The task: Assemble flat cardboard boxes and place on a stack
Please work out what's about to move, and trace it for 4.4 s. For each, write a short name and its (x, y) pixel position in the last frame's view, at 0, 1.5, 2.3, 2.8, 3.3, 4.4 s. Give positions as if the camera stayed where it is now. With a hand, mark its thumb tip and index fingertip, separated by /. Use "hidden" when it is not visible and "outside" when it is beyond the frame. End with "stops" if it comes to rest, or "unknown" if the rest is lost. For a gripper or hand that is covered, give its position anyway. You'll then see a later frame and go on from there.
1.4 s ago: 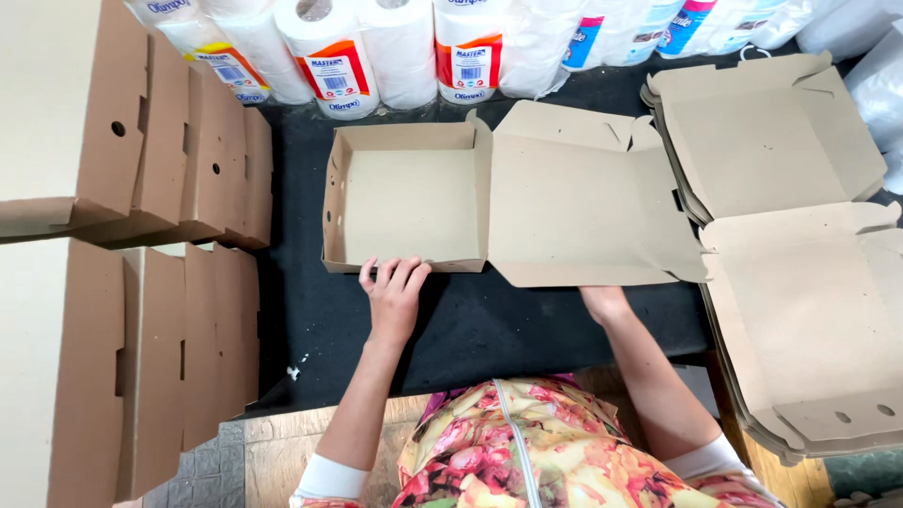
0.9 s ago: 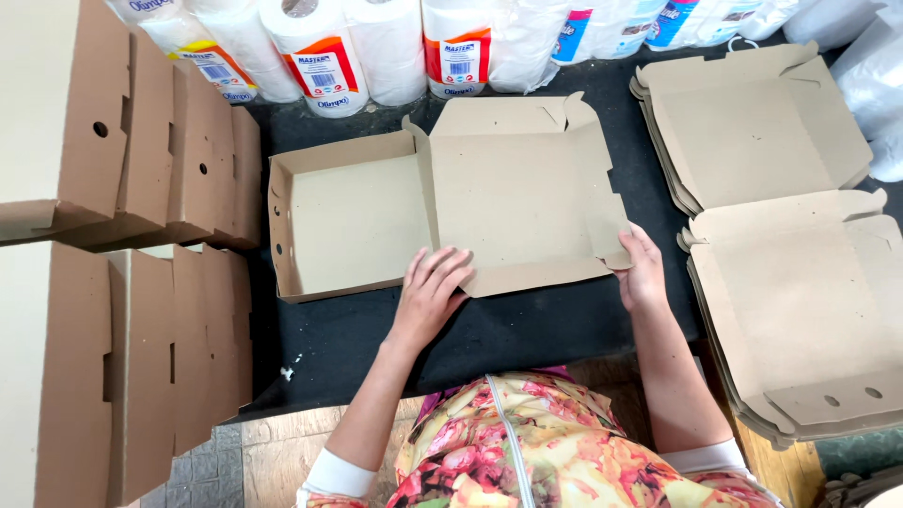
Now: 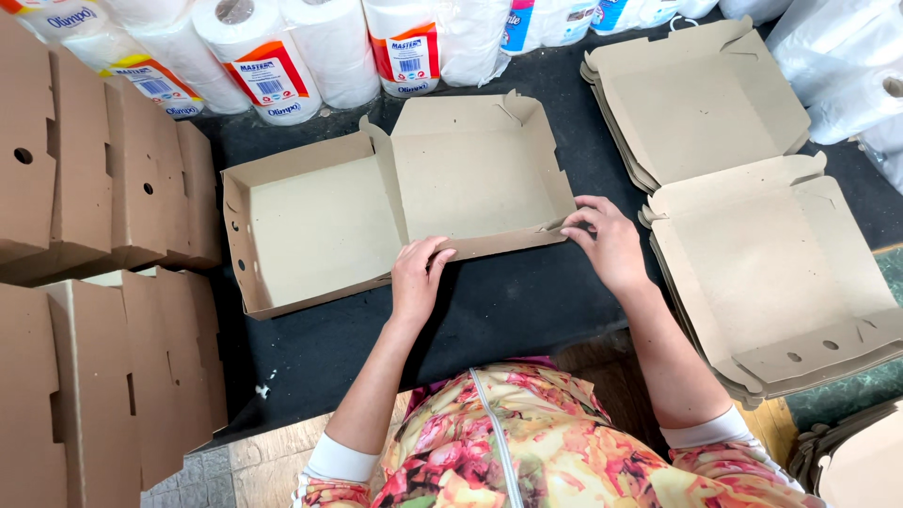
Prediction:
brown cardboard box: (399, 202) (397, 200) (450, 173) (398, 164) (332, 178) (387, 178)
left hand: (452, 252)/(449, 243) (450, 257)/(448, 252) (400, 19)/(414, 24) (262, 30)/(310, 23) (99, 158)/(159, 100) (307, 286)/(260, 282)
right hand: (567, 228)/(568, 225) (565, 208)/(571, 196) (648, 102)/(630, 78) (616, 113)/(623, 74) (454, 250)/(439, 235) (484, 229)/(474, 236)

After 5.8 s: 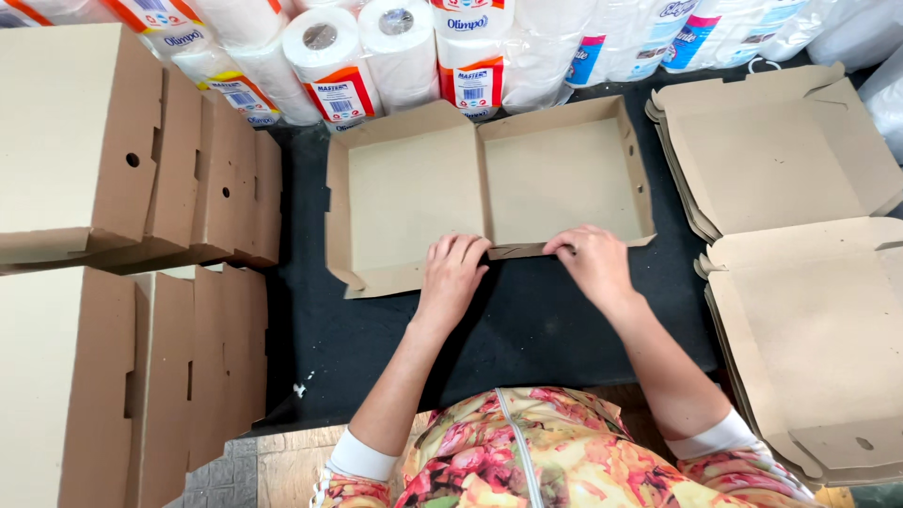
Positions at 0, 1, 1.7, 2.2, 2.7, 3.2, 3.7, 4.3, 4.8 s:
brown cardboard box: (483, 195) (538, 180) (543, 178) (535, 177) (467, 186) (526, 196) (487, 198) (483, 198) (456, 200)
left hand: (480, 267)/(482, 251) (375, 262)/(381, 259) (404, 260)/(401, 261) (403, 251)/(377, 243) (323, 203)/(301, 192) (468, 217)/(455, 144) (425, 274)/(388, 230) (414, 261)/(403, 248) (394, 280)/(383, 269)
right hand: (559, 251)/(549, 254) (456, 268)/(457, 268) (456, 251)/(461, 255) (450, 252)/(454, 252) (606, 175)/(607, 163) (618, 233)/(617, 218) (593, 239)/(576, 234) (551, 253)/(562, 244) (548, 245)/(555, 238)

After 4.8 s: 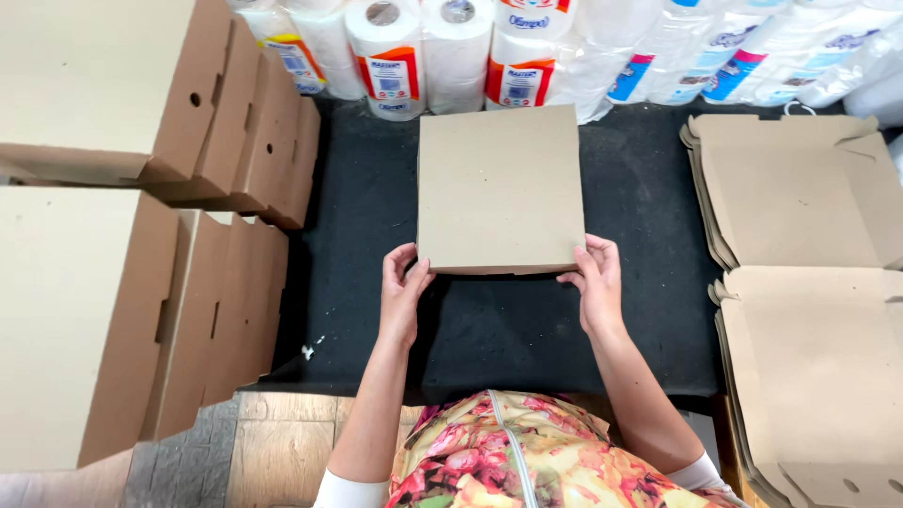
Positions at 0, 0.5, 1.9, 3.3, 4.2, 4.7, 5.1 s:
brown cardboard box: (499, 188) (425, 146) (128, 52) stops
brown cardboard box: (815, 275) (815, 275) hidden (885, 311) (884, 327) (793, 311) (793, 263)
left hand: (422, 259)/(411, 247) (391, 312)/(343, 274) (352, 379)/(355, 360) (752, 443)/(786, 445) (776, 414)/(771, 416) (702, 210)/(696, 205) (658, 170)/(675, 160)
right hand: (577, 247)/(583, 242) (469, 236)/(474, 212) (229, 137)/(211, 116) outside outside/(899, 500) outside/(809, 506) (792, 474)/(798, 465)

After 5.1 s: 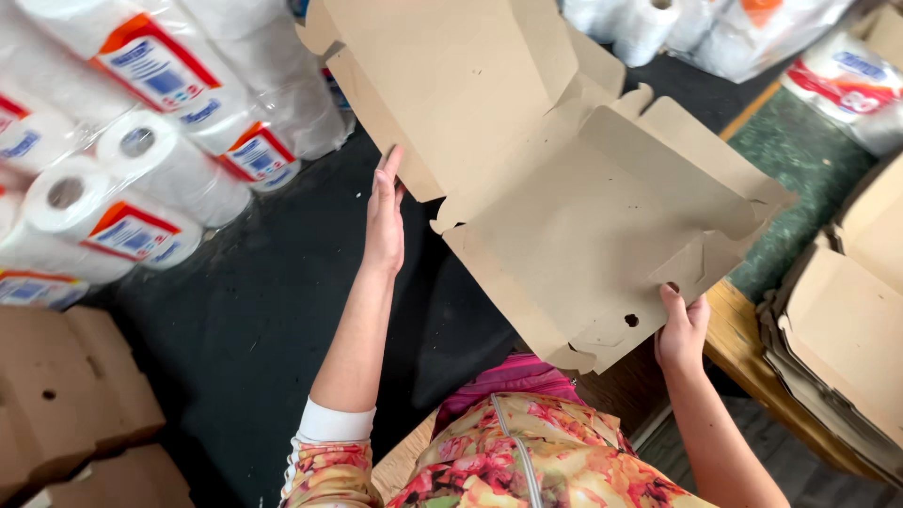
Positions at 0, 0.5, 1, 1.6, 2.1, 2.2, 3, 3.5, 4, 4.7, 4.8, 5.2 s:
brown cardboard box: (522, 162) (327, 195) (286, 219) (277, 201) (276, 197) (280, 197) (277, 197) (272, 198) stops
left hand: (377, 171)/(397, 147) (194, 276)/(216, 221) (139, 264)/(170, 223) (300, 283)/(294, 260) (405, 333)/(387, 307) (402, 323)/(382, 299) (388, 314)/(379, 297) (385, 315)/(379, 302) (314, 362)/(286, 354) (323, 343)/(321, 346) (323, 342)/(324, 344) (330, 338)/(313, 336)
right hand: (664, 285)/(663, 275) (476, 284)/(475, 269) (414, 312)/(414, 319) (411, 330)/(402, 333) (471, 225)/(463, 218) (471, 248)/(452, 230) (419, 263)/(413, 263) (420, 266)/(417, 251) (345, 326)/(340, 316) (344, 321)/(347, 320) (344, 322)/(346, 321) (344, 330)/(342, 324)

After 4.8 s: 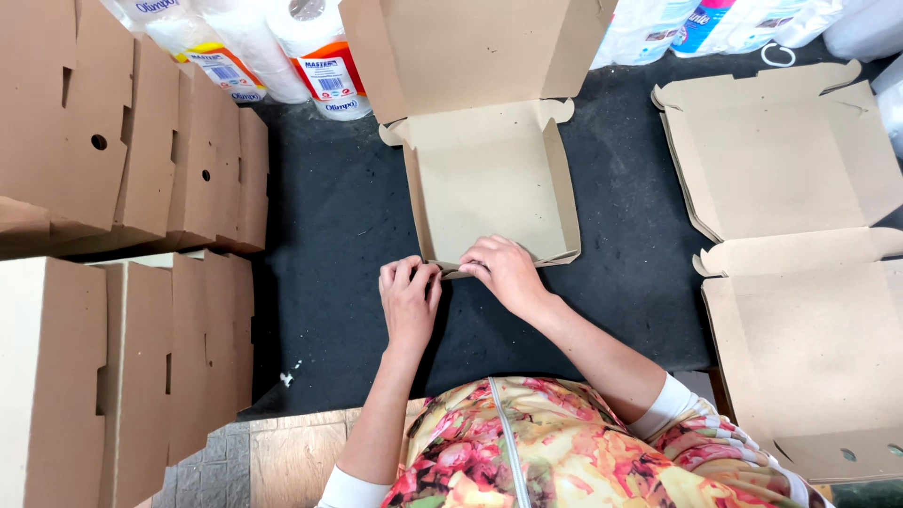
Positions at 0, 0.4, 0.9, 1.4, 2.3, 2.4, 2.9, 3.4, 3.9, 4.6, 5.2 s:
brown cardboard box: (477, 116) (479, 113) (478, 112) (497, 146) (566, 181) (571, 177) (574, 171) (570, 176) (567, 178) (560, 180) (559, 173)
left hand: (435, 272)/(435, 274) (444, 274)/(433, 264) (535, 284)/(545, 252) (452, 313)/(448, 312) (518, 319)/(537, 294) (522, 305)/(541, 281) (507, 288)/(509, 245) (500, 282)/(507, 236) (504, 276)/(508, 232) (502, 274)/(508, 233) (498, 271)/(505, 235)
right hand: (462, 267)/(465, 267) (462, 276)/(464, 270) (570, 195)/(554, 197) (610, 154)/(645, 132) (650, 238)/(636, 241) (652, 247)/(628, 258) (643, 227)/(645, 229) (572, 255)/(574, 264) (560, 241)/(554, 254) (536, 237)/(536, 257) (531, 245)/(536, 266)

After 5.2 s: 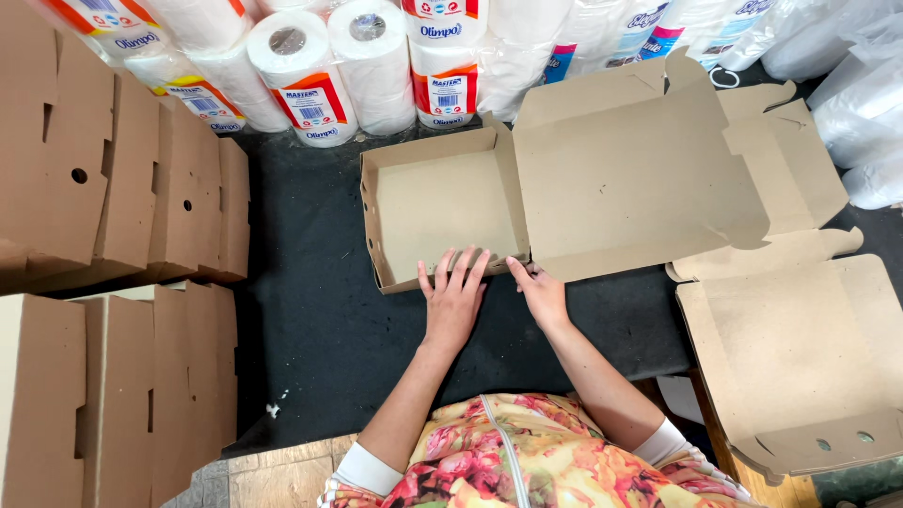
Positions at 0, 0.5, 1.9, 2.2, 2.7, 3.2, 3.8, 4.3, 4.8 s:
brown cardboard box: (533, 190) (471, 215) (423, 220) (423, 221) (423, 219) (425, 216) (456, 210) (484, 201) (444, 189)
left hand: (481, 287)/(486, 251) (406, 290)/(419, 283) (477, 267)/(480, 257) (474, 268)/(481, 264) (476, 271)/(483, 268) (472, 271)/(479, 268) (457, 211)/(461, 201) (481, 76)/(475, 95) (395, 43)/(424, 40)
right hand: (511, 260)/(517, 281) (507, 302)/(503, 302) (593, 252)/(595, 250) (592, 254)/(594, 251) (577, 265)/(578, 263) (578, 255)/(601, 231) (624, 238)/(625, 212) (659, 218)/(661, 169) (636, 204)/(657, 140)

